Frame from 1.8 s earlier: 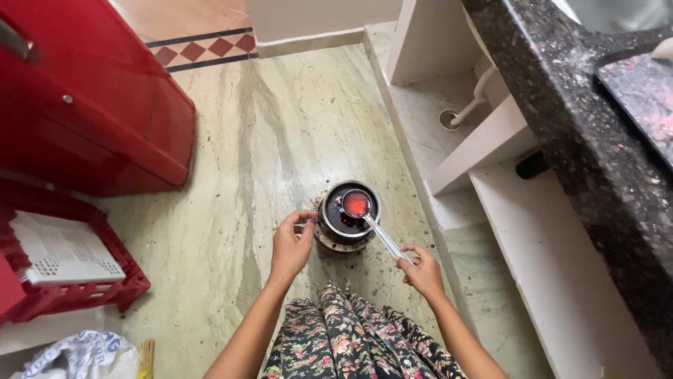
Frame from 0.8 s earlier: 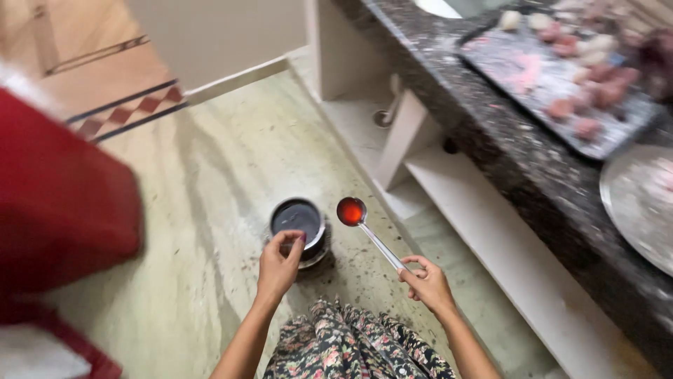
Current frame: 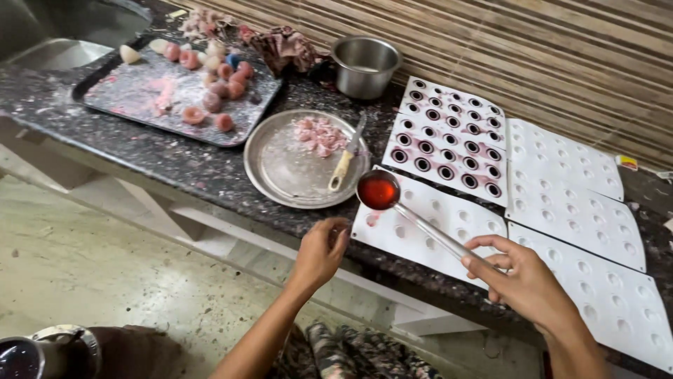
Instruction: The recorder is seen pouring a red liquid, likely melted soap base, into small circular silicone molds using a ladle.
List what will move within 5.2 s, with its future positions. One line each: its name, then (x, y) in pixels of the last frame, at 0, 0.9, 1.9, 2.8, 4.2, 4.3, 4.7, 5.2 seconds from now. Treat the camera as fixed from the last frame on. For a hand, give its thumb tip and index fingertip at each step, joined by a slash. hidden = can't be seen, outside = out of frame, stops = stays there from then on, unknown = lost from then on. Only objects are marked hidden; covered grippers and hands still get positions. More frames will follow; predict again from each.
steel ladle: (421, 222) (425, 223) (428, 221) (429, 218) (461, 214) (460, 215) (450, 216) (445, 194)
left hand: (344, 231)/(343, 222) (361, 210)/(362, 209) (360, 208)/(362, 209) (360, 208)/(362, 209) (370, 203)/(368, 196) (366, 199)/(364, 192) (377, 224)/(367, 181) (369, 232)/(368, 185)
right hand: (465, 259)/(465, 252) (467, 257)/(470, 252) (471, 254)/(475, 244) (472, 251)/(476, 243) (500, 256)/(508, 246) (499, 256)/(508, 244) (500, 256)/(507, 248) (481, 230)/(487, 220)

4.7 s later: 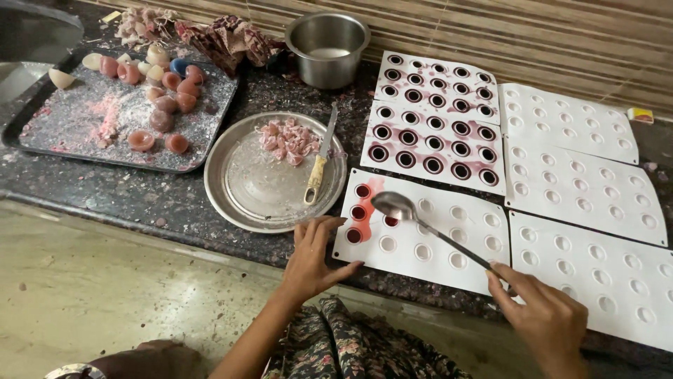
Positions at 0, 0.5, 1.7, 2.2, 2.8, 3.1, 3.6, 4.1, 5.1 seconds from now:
steel ladle: (439, 235) (430, 212) (419, 239) (418, 246) (447, 234) (449, 235) (444, 237) (435, 207) (427, 232)
right hand: (497, 278)/(503, 269) (473, 251)/(479, 238) (469, 278)/(474, 262) (467, 282)/(473, 267) (490, 285)/(492, 263) (491, 284)/(502, 266) (509, 290)/(513, 283) (479, 253)/(486, 242) (474, 277)/(481, 261)

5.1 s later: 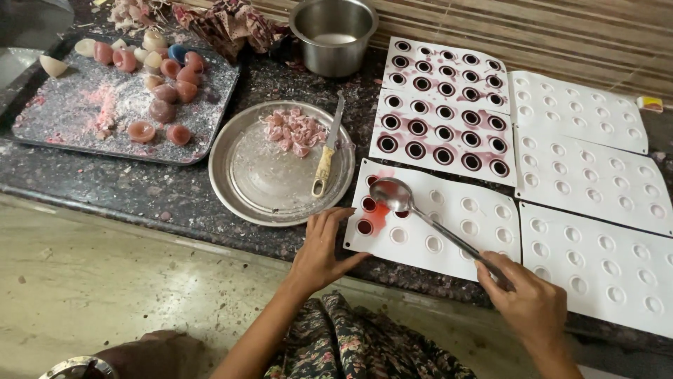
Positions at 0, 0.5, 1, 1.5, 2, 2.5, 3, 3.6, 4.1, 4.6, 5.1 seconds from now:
steel ladle: (434, 224) (431, 237) (437, 237) (458, 230) (446, 235) (474, 218) (425, 207) (421, 228) (415, 247) (441, 246) (437, 253)
left hand: (366, 254)/(349, 209) (367, 252)/(348, 210) (367, 254)/(346, 211) (364, 249)/(348, 213) (344, 220)/(337, 202) (351, 200)/(346, 202) (344, 209)/(341, 208) (342, 210)/(340, 209) (340, 210)/(337, 208) (339, 214)/(336, 210) (332, 216)/(330, 212)
right hand: (482, 269)/(489, 254) (475, 279)/(485, 264) (482, 286)/(487, 270) (503, 281)/(514, 267) (512, 285)/(516, 279) (517, 270)/(531, 262) (472, 251)/(479, 242) (469, 275)/(475, 258) (458, 294)/(462, 277) (487, 297)/(499, 281) (496, 304)/(497, 296)

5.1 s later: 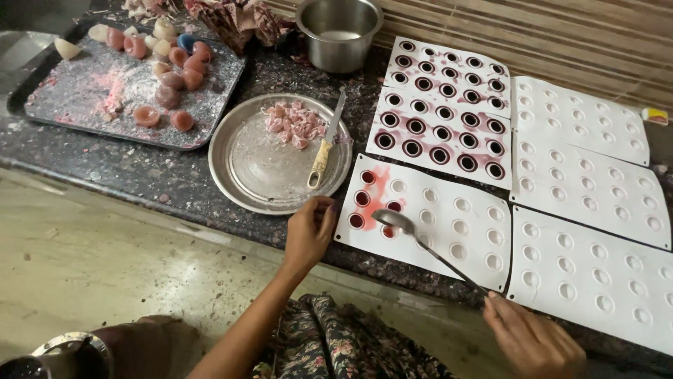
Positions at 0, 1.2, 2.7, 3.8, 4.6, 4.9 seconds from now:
steel ladle: (433, 253) (422, 244) (430, 250) outside outside outside
left hand: (331, 207)/(330, 203) (350, 222)/(343, 220) (341, 217)/(338, 215) outside outside outside
right hand: (489, 307)/(490, 300) (462, 291)/(473, 280) (488, 306)/(496, 299) outside outside outside

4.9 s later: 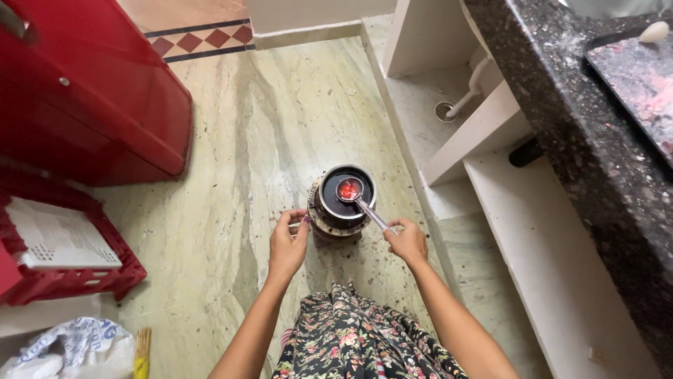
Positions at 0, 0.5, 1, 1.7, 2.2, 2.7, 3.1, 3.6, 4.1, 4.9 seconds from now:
steel ladle: (368, 211) (379, 219) (403, 230) outside outside outside outside outside outside outside
left hand: (306, 221)/(304, 213) (318, 215)/(317, 208) (332, 217)/(331, 209) (587, 295)/(588, 287) outside outside outside outside outside outside
right hand: (385, 231)/(388, 227) (398, 245)/(401, 240) (421, 261)/(423, 256) outside outside outside outside outside outside outside

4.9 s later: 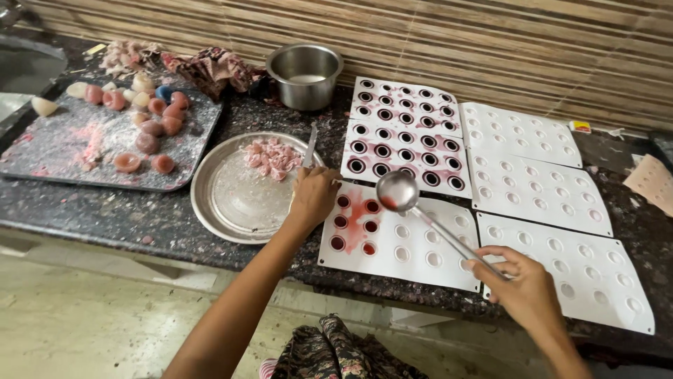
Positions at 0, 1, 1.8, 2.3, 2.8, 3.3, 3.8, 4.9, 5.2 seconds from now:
steel ladle: (434, 224) (152, 369) outside outside outside outside outside (412, 264) (410, 264)
left hand: (335, 187)/(339, 179) outside outside outside outside outside outside (343, 294)/(333, 297) (345, 295)/(343, 281)
right hand: (470, 267)/(475, 257) outside/(211, 361) outside outside outside outside outside (456, 287)/(459, 283) (455, 285)/(460, 283)

